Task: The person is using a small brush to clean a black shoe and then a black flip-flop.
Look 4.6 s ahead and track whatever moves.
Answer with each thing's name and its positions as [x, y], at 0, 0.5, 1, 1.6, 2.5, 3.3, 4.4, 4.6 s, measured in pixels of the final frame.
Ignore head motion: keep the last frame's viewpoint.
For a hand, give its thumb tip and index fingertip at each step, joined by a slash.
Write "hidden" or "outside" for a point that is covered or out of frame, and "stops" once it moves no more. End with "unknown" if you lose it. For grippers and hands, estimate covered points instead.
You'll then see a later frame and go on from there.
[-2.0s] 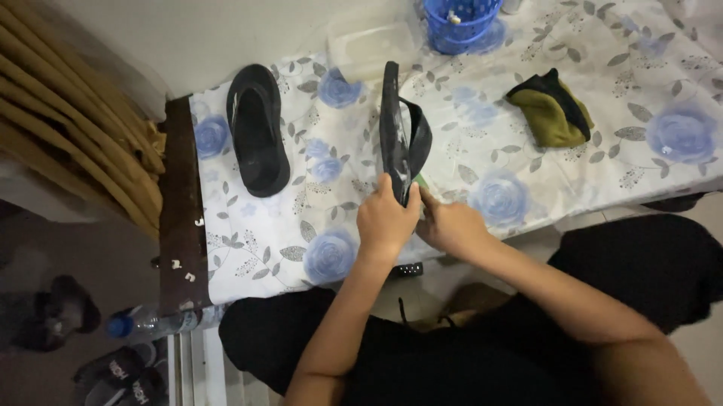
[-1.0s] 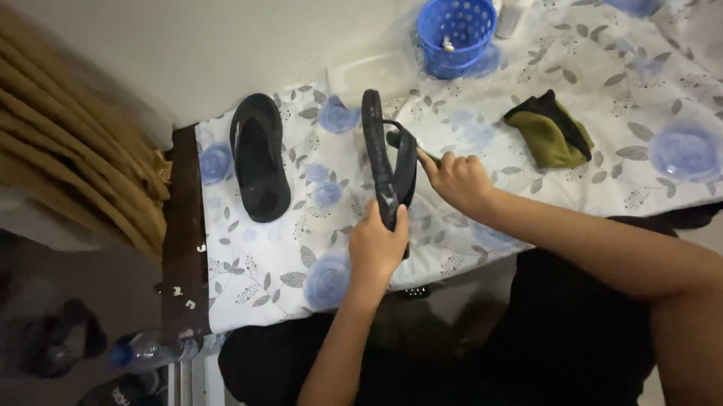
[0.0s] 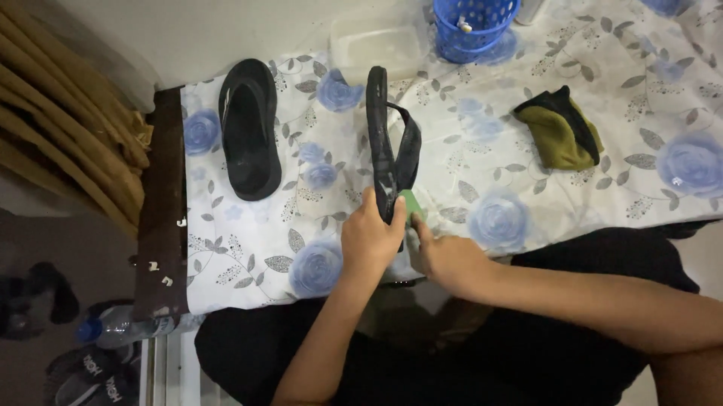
small green brush: [415, 213] [416, 213] [413, 202] [425, 193] [422, 149] [418, 184] [425, 163] [420, 138]
right hand: [426, 255]/[423, 224] [433, 251]/[420, 217] [422, 244]/[413, 205] [443, 214]/[423, 192] [445, 171]/[420, 147] [432, 210]/[416, 183] [444, 186]/[420, 161] [446, 167]/[420, 138]

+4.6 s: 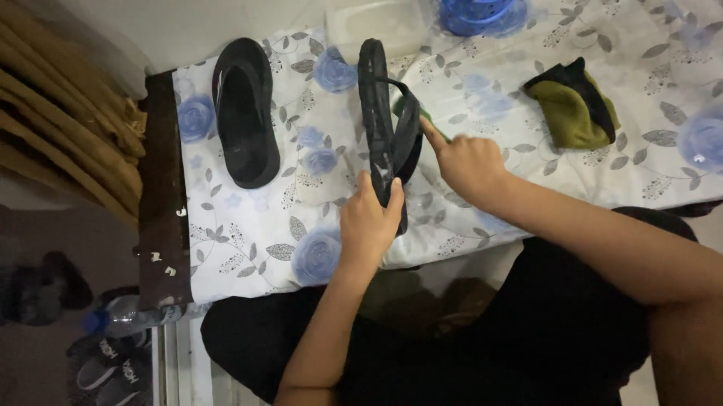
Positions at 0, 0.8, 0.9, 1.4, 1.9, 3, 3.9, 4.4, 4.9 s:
black flip-flop: [383, 131] [377, 131] [375, 133] [352, 152] [356, 159] [339, 171] [380, 149] [369, 139] [359, 131]
small green brush: [425, 117] [416, 192] [419, 193] [443, 111] [439, 129] [441, 136] [449, 150] [415, 137] [403, 166]
left hand: [398, 183]/[366, 178] [391, 181]/[370, 191] [387, 181]/[366, 192] [346, 183]/[335, 205] [336, 174]/[321, 183] [327, 177]/[320, 165] [404, 236]/[386, 182] [374, 213]/[352, 176] [362, 202]/[338, 168]
right hand: [452, 148]/[425, 117] [444, 225]/[423, 194] [451, 224]/[433, 202] [466, 126]/[449, 120] [461, 142]/[444, 135] [461, 155]/[449, 136] [466, 168]/[458, 153] [435, 165]/[417, 138] [415, 197]/[409, 179]

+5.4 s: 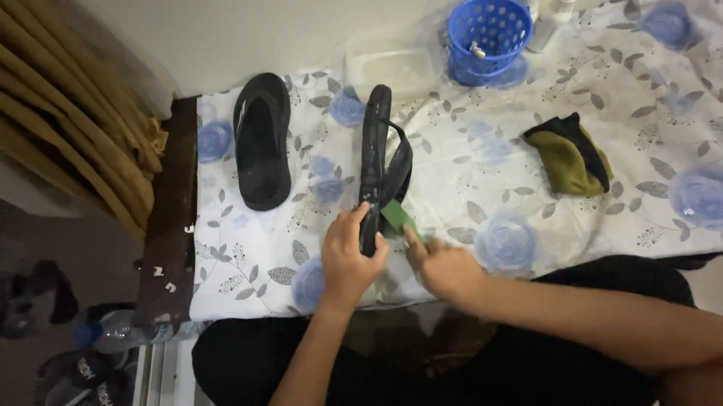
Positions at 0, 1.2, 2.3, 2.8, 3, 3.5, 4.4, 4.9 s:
small green brush: [403, 223] [424, 173] [410, 213] [410, 217] [424, 180] [427, 172] [416, 207] [419, 199]
right hand: [428, 262]/[411, 235] [445, 203]/[425, 173] [432, 243]/[417, 224] [434, 241]/[414, 219] [448, 200]/[425, 178] [448, 192]/[422, 167] [432, 235]/[414, 204] [432, 223]/[413, 199]

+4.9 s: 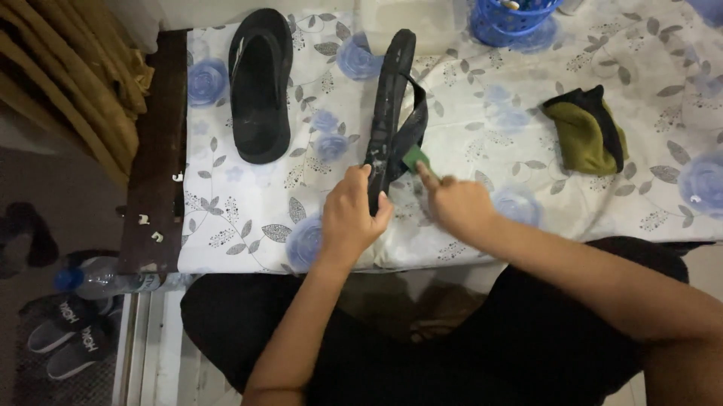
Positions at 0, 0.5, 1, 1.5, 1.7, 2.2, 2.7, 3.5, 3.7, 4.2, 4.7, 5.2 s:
black flip-flop: [391, 122] [393, 125] [355, 131] [337, 117] [334, 120] [332, 124] [316, 108] [299, 102] [296, 99] [300, 98] [272, 86] [249, 73]
small green brush: [423, 166] [441, 140] [423, 153] [454, 114] [454, 123] [442, 141] [443, 142] [542, 106] [553, 95] [399, 73] [345, 184] [344, 71]
olive and black cloth: [587, 132] [587, 132] [587, 132] [587, 132] [587, 132] [587, 132] [587, 132] [596, 128] [596, 127] [442, 95] [374, 189] [388, 72]
left hand: [383, 193]/[368, 165] [384, 194]/[370, 167] [335, 178]/[323, 161] [281, 161]/[282, 154] [282, 162]/[283, 158] [316, 165]/[305, 157] [290, 161]/[280, 151] [270, 167]/[255, 155] [266, 165]/[254, 154] [265, 158]/[258, 152] [243, 157]/[233, 149] [228, 158]/[214, 149]
right hand: [434, 192]/[416, 166] [460, 164]/[439, 134] [449, 182]/[433, 156] [473, 148]/[465, 115] [470, 153]/[462, 121] [461, 163]/[453, 139] [464, 165]/[456, 142] [544, 138]/[580, 116] [549, 141]/[593, 101] [419, 98]/[421, 89] [361, 204]/[357, 194] [374, 91]/[369, 80]

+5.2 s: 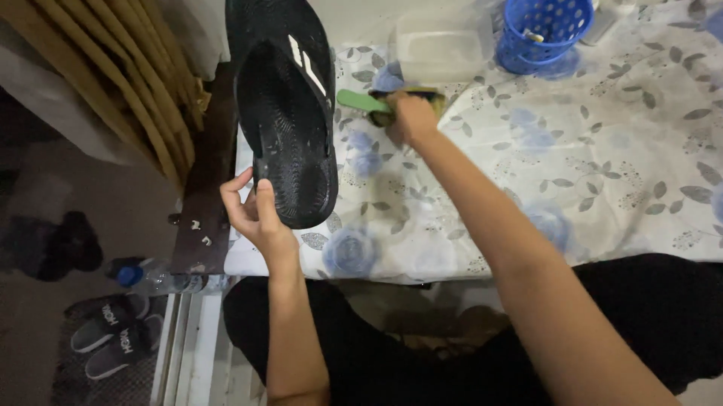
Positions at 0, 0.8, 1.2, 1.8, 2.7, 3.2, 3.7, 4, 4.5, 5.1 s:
black flip-flop: [285, 107] [303, 119] [303, 118] [297, 114] [410, 154] [410, 147] [417, 150] stops
small green brush: [369, 104] [419, 142] [373, 225] [398, 154] [484, 158] [461, 186] [444, 195] [454, 185] [440, 197] [456, 173]
olive and black cloth: [411, 106] [442, 141] [427, 214] [436, 139] [423, 188] stops
left hand: [260, 182]/[249, 174] [271, 185]/[263, 177] [273, 184]/[266, 177] [270, 182]/[260, 175] [398, 210]/[388, 193] [406, 207]/[400, 183] [410, 213]/[406, 187] stops
right hand: [397, 122]/[393, 112] [461, 144]/[453, 141] [411, 226]/[403, 222] [432, 154]/[433, 155] [497, 178]/[516, 189] [474, 200]/[482, 197] [461, 217]/[449, 202] [468, 204]/[457, 190] [461, 226]/[448, 208] [474, 204]/[461, 168]

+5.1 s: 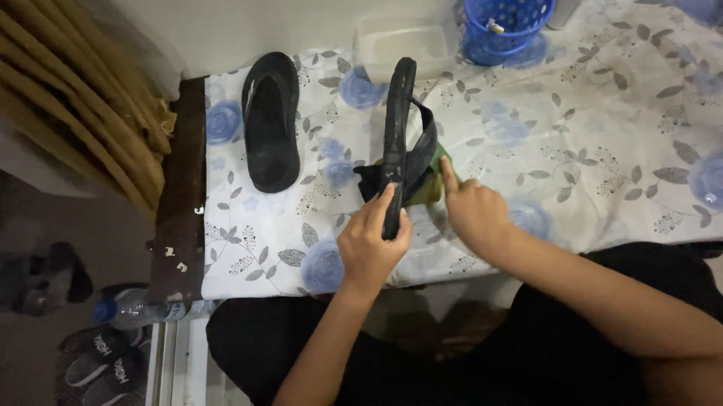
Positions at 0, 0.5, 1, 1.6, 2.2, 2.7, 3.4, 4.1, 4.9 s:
small green brush: [443, 162] [433, 183] [429, 183] [440, 172] [430, 181] [442, 173] [421, 205] [434, 182] [444, 172]
right hand: [464, 192]/[448, 157] [444, 219]/[436, 174] [443, 223]/[430, 182] [449, 203]/[445, 183] [442, 217]/[434, 181] [453, 198]/[441, 164] [441, 247]/[426, 207] [448, 213]/[433, 177] [449, 203]/[442, 162]

